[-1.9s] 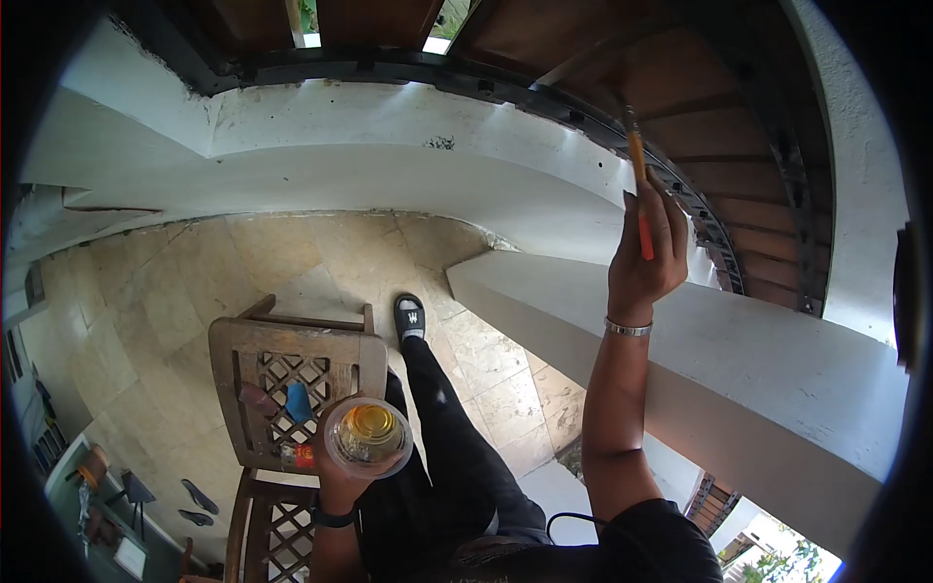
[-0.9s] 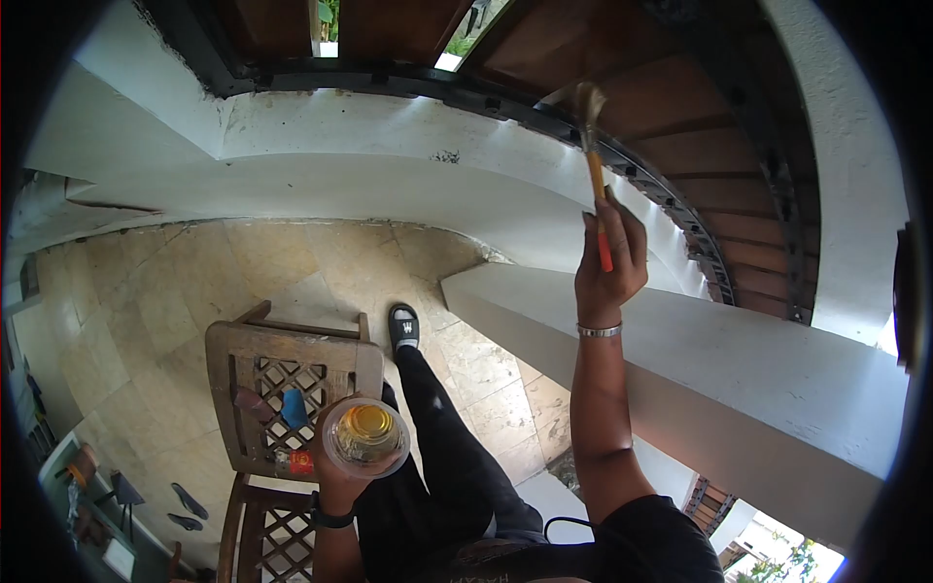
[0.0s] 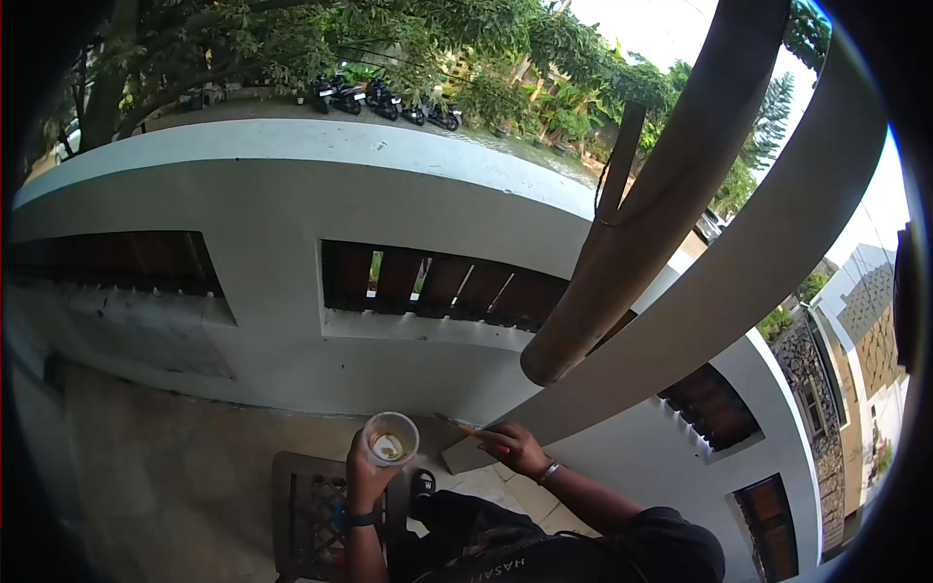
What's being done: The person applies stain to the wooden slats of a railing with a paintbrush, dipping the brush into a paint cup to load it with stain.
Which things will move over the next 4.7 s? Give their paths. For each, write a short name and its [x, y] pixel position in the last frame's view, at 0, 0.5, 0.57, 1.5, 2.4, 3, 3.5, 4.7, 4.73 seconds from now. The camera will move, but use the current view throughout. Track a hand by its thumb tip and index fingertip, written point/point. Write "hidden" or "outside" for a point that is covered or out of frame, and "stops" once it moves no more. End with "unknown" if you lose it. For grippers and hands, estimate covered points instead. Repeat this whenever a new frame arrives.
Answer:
paintbrush with orange-tipped wooden handle: [472, 431] [475, 444] [468, 447] [477, 478] [538, 464] [542, 383] [507, 323] [505, 311] [510, 314]
clear plastic cup of stain: [389, 440] [393, 426] [395, 431] [428, 457] [486, 454] [470, 399] [426, 440] [413, 448] [413, 448]
left hand: [408, 458]/[378, 426] [400, 441]/[375, 410] [402, 445]/[379, 412] [440, 473]/[417, 441] [496, 472]/[485, 437] [480, 418]/[466, 383] [440, 457]/[420, 424] [430, 462]/[406, 435] [430, 462]/[406, 435]
right hand: [485, 449]/[479, 433] [494, 455]/[496, 444] [487, 457]/[489, 445] [492, 489]/[496, 478] [561, 466]/[553, 462] [558, 400]/[551, 394] [517, 337]/[516, 332] [500, 324]/[507, 320] [503, 326]/[509, 322]

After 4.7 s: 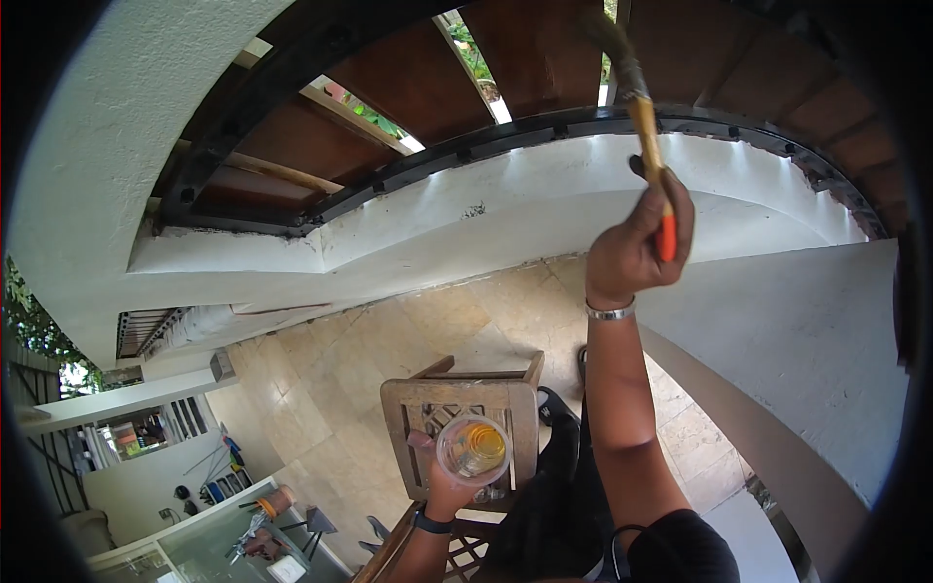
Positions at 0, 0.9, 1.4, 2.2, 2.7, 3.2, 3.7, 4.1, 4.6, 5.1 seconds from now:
paintbrush with orange-tipped wooden handle: [646, 134] [647, 152] [621, 170] [645, 118] [621, 119] [534, 192] [599, 188] [581, 201] [539, 209] [622, 200]
right hand: [634, 181]/[651, 164] [669, 207]/[669, 181] [637, 195]/[643, 181] [681, 171]/[678, 149] [640, 164]/[648, 146] [547, 224]/[555, 209] [598, 219]/[614, 209] [580, 221]/[590, 210] [530, 228]/[538, 216] [609, 223]/[619, 212]

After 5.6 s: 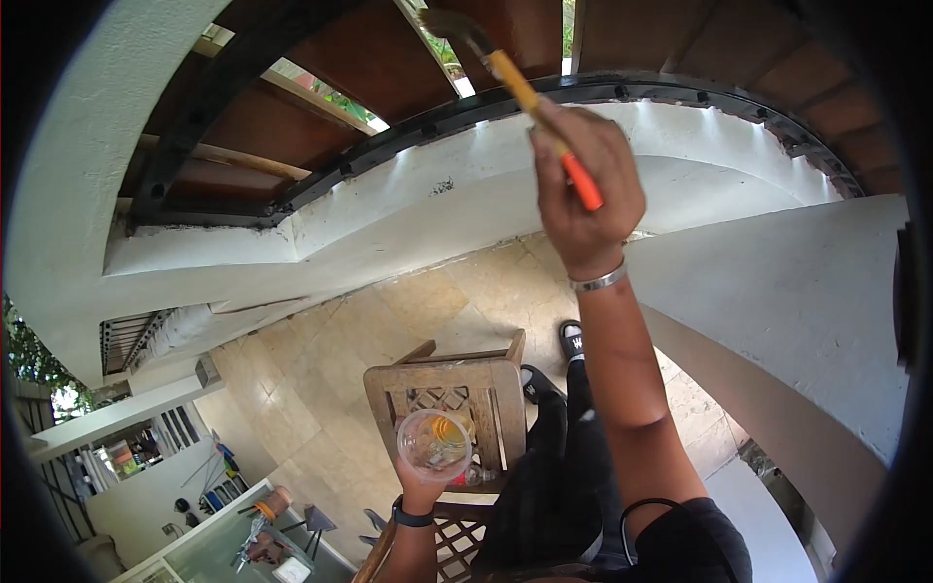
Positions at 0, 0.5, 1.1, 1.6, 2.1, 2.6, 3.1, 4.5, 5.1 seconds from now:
paintbrush with orange-tipped wooden handle: [529, 102] [505, 147] [547, 144] [600, 148] [737, 43] [434, 2] outside [498, 222] [663, 503]
clear plastic cup of stain: [436, 443] [436, 444] [438, 446] [441, 452] [446, 450] [444, 446] [441, 451] [440, 471] [497, 541]
left hand: [474, 458]/[428, 413] [471, 461]/[424, 417] [476, 465]/[426, 418] [478, 465]/[434, 424] [476, 465]/[439, 426] [473, 462]/[434, 424] [475, 467]/[428, 424] [484, 488]/[428, 439] [528, 552]/[479, 528]
right hand: [522, 137]/[547, 104] [505, 187]/[510, 165] [550, 176]/[559, 154] [594, 190]/[618, 168] [757, 62]/[775, 51] [420, 34]/outside [477, 38]/outside [514, 258]/[516, 230] [704, 509]/[690, 497]

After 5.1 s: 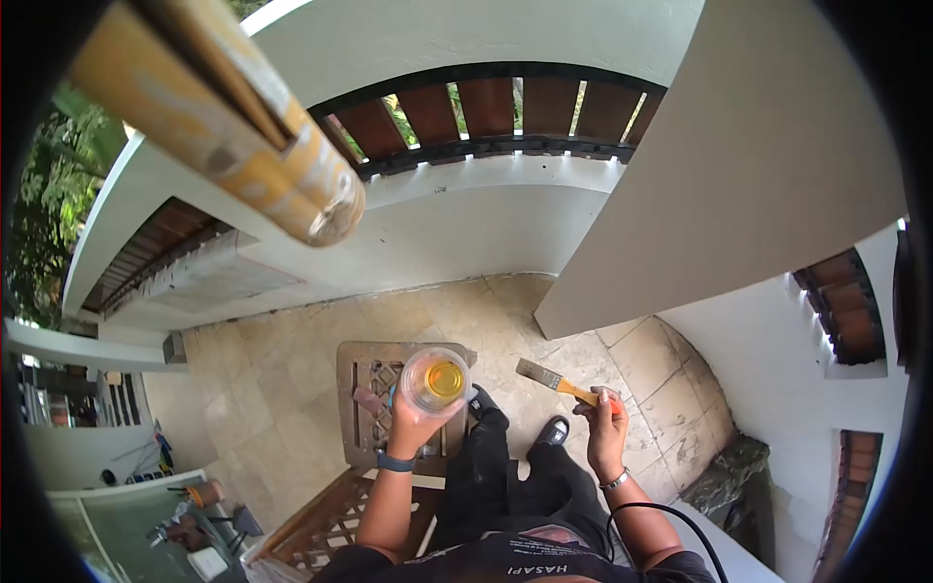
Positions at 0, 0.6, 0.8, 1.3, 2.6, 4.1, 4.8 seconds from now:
paintbrush with orange-tipped wooden handle: [569, 388] [650, 552] [626, 573] [602, 566] [686, 565] [540, 401] [589, 412]
clear plastic cup of stain: [437, 380] [530, 524] [524, 531] [567, 545] [627, 517] [467, 403] [512, 408]
left hand: [459, 404]/[426, 358] [551, 535]/[521, 507] [539, 541]/[504, 517] [567, 548]/[558, 533] [629, 531]/[637, 499] [482, 433]/[443, 369] [521, 439]/[500, 375]
right hand: [604, 393]/[592, 389] [678, 551]/[690, 546] [646, 569]/[656, 570] [618, 560]/[629, 559] [685, 566]/[703, 567] [579, 406]/[576, 398] [641, 431]/[633, 412]

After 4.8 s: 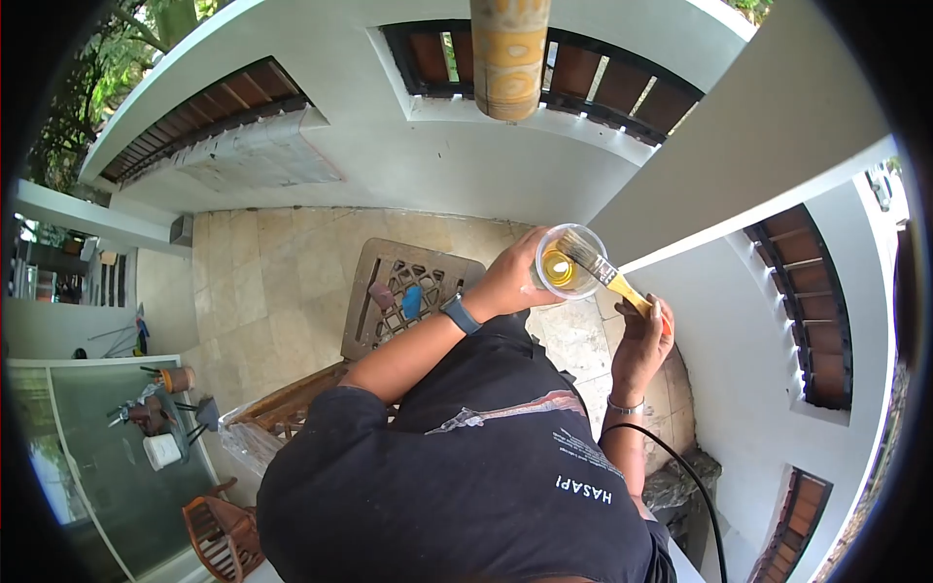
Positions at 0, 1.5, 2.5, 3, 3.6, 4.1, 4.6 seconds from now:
paintbrush with orange-tipped wooden handle: [621, 286] [594, 130] [612, 116] [606, 112] [624, 117] [613, 124] [660, 130]
clear plastic cup of stain: [569, 262] [544, 114] [486, 133] stops
left hand: [567, 294]/[567, 232] [543, 135]/[550, 100] [489, 155]/[492, 118] [489, 157]/[494, 125] stops
right hand: [658, 309]/[652, 295] [603, 153]/[602, 148] [611, 135]/[611, 132] [606, 132]/[606, 130] [624, 131]/[626, 132] [615, 138]/[617, 140] [654, 144]/[657, 144]

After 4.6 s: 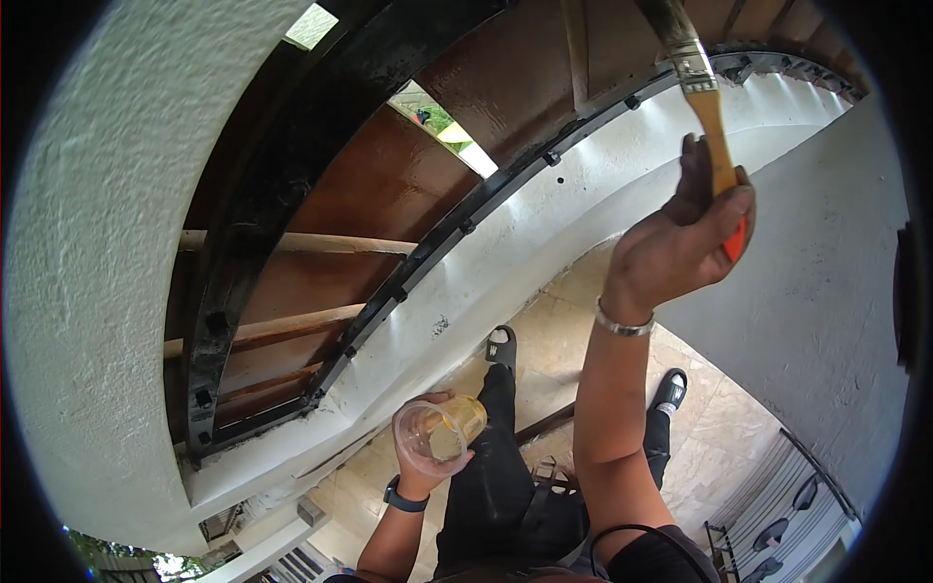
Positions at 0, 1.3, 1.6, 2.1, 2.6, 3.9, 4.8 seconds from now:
paintbrush with orange-tipped wooden handle: [709, 117] [635, 146] [618, 191] [645, 179] [585, 251] [633, 278] [745, 122]
clear plastic cup of stain: [440, 433] [441, 446] [447, 444] [449, 441] [444, 439] [446, 451] [417, 434]
left hand: [477, 450]/[438, 406] [478, 463]/[432, 416] [484, 463]/[440, 414] [486, 459]/[446, 411] [480, 459]/[439, 407] [488, 468]/[445, 424] [460, 450]/[414, 408]
right hand: [744, 194]/[729, 163] [693, 203]/[682, 184] [634, 219]/[637, 209] [665, 208]/[670, 199] [598, 271]/[602, 262] [691, 389]/[682, 328] [720, 149]/[772, 127]

